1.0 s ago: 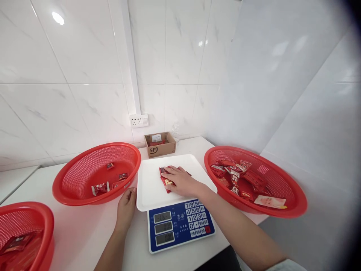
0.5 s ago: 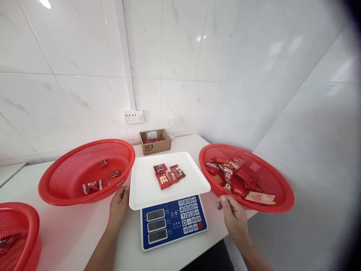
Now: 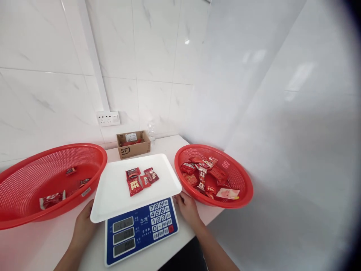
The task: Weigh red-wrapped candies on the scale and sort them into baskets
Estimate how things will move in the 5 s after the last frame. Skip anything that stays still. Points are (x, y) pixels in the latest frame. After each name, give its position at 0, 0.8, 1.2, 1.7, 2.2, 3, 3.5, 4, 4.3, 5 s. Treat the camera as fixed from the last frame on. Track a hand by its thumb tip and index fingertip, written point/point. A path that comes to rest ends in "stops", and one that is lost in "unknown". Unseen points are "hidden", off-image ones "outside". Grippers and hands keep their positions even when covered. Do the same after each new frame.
left hand: (104, 206)/(104, 199) (123, 189)/(124, 189) (138, 187)/(140, 181) (44, 192)/(40, 190) unknown
right hand: (176, 193)/(175, 200) (174, 200)/(173, 206) (175, 200)/(172, 206) unknown

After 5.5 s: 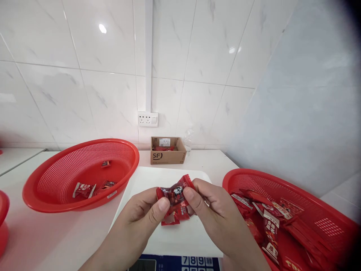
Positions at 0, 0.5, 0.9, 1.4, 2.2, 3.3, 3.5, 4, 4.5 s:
dark red candy packet with a round black label: (175, 193) (174, 191) (185, 199) (178, 195) (178, 193) (177, 196) (175, 196) (173, 194) (176, 199)
left hand: (169, 196)/(173, 218) (163, 186)/(167, 214) (165, 186)/(176, 209) (173, 197)/(175, 211) (170, 193)/(175, 194) (173, 201)/(169, 216) (176, 205)/(169, 222) (168, 200)/(182, 211) (178, 210)/(187, 217)
right hand: (183, 187)/(191, 212) (191, 188)/(181, 181) (181, 194)/(190, 205) (187, 181)/(186, 198) (174, 193)/(172, 192) (181, 188)/(189, 209) (181, 189)/(183, 205) (172, 207)/(185, 228) (179, 195)/(188, 223)

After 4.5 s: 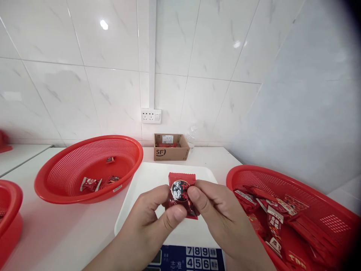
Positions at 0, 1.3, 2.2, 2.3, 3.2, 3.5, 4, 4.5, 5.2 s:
dark red candy packet with a round black label: (181, 192) (183, 205) (174, 197) (176, 197) (169, 183) (162, 189) (172, 195) (173, 206) (176, 209)
left hand: (185, 200)/(193, 208) (179, 200)/(184, 221) (172, 183)/(187, 190) (172, 183)/(187, 195) (171, 187)/(175, 182) (170, 186)/(171, 180) (163, 189)/(166, 190) (161, 195)/(164, 202) (171, 201)/(174, 207)
right hand: (186, 186)/(194, 214) (182, 194)/(191, 218) (178, 189)/(186, 214) (179, 188)/(187, 213) (175, 193)/(170, 189) (177, 193)/(164, 185) (182, 193)/(184, 202) (186, 200)/(187, 209) (179, 208)/(180, 208)

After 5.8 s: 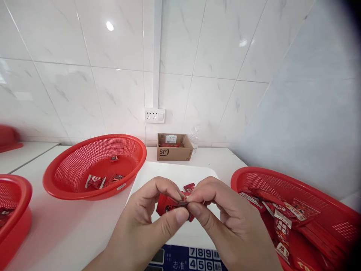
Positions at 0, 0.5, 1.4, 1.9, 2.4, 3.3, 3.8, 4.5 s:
dark red candy packet with a round black label: (175, 206) (171, 207) (186, 199) (184, 213) (181, 210) (183, 208) (171, 204) (175, 203)
left hand: (184, 205)/(182, 202) (180, 208)/(181, 210) (176, 194)/(184, 200) (179, 208)/(192, 212) (171, 202)/(179, 205) (179, 208)/(191, 213) (159, 189)/(164, 199) (180, 203)/(182, 207)
right hand: (187, 199)/(187, 210) (188, 208)/(187, 214) (182, 199)/(182, 195) (190, 207)/(188, 212) (190, 203)/(192, 214) (192, 205)/(188, 214) (185, 211)/(181, 196) (185, 201)/(181, 201)

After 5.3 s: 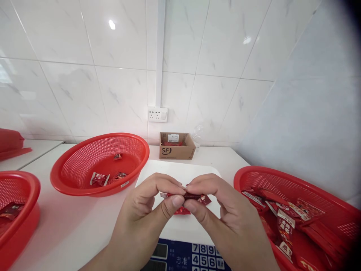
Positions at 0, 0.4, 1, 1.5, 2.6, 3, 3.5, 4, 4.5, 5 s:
dark red candy packet with a round black label: (186, 197) (186, 200) (185, 199) (186, 181) (187, 199) (188, 203) (191, 211) (181, 210) (183, 207) (206, 196)
left hand: (180, 194)/(185, 196) (179, 196)/(187, 195) (178, 191)/(182, 189) (164, 183)/(174, 166) (187, 201)/(180, 168) (190, 205)/(197, 200) (184, 206)/(198, 206) (199, 211)/(194, 208) (188, 205)/(189, 209) (142, 167)/(152, 169)
right hand: (186, 201)/(186, 194) (193, 197)/(193, 202) (197, 197)/(202, 202) (203, 199)/(205, 204) (202, 201)/(190, 208) (193, 203)/(189, 206) (196, 208)/(195, 215) (197, 204)/(197, 216) (191, 207)/(192, 215) (229, 188)/(227, 200)

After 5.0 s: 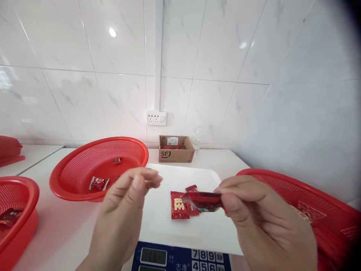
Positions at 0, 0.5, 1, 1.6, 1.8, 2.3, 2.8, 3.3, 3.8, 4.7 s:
dark red candy packet with a round black label: (203, 200) (194, 205) (188, 203) (185, 206) (182, 208) (182, 213) (186, 215) (182, 192) (185, 202) (186, 215)
left hand: (140, 172)/(150, 173) (179, 204)/(185, 207) (179, 210)/(191, 210) (170, 206)/(179, 208) (180, 209)/(183, 200) (180, 214)/(191, 218) (175, 209)/(198, 207) (156, 191)/(168, 172) (176, 206)/(174, 168) (177, 211)/(186, 214)
right hand: (225, 192)/(224, 204) (195, 204)/(194, 194) (201, 202)/(193, 206) (194, 208)/(191, 205) (194, 209)/(191, 212) (191, 212)/(191, 215) (197, 209)/(198, 215) (199, 204)/(193, 206) (202, 203)/(191, 203) (193, 217)/(193, 219)

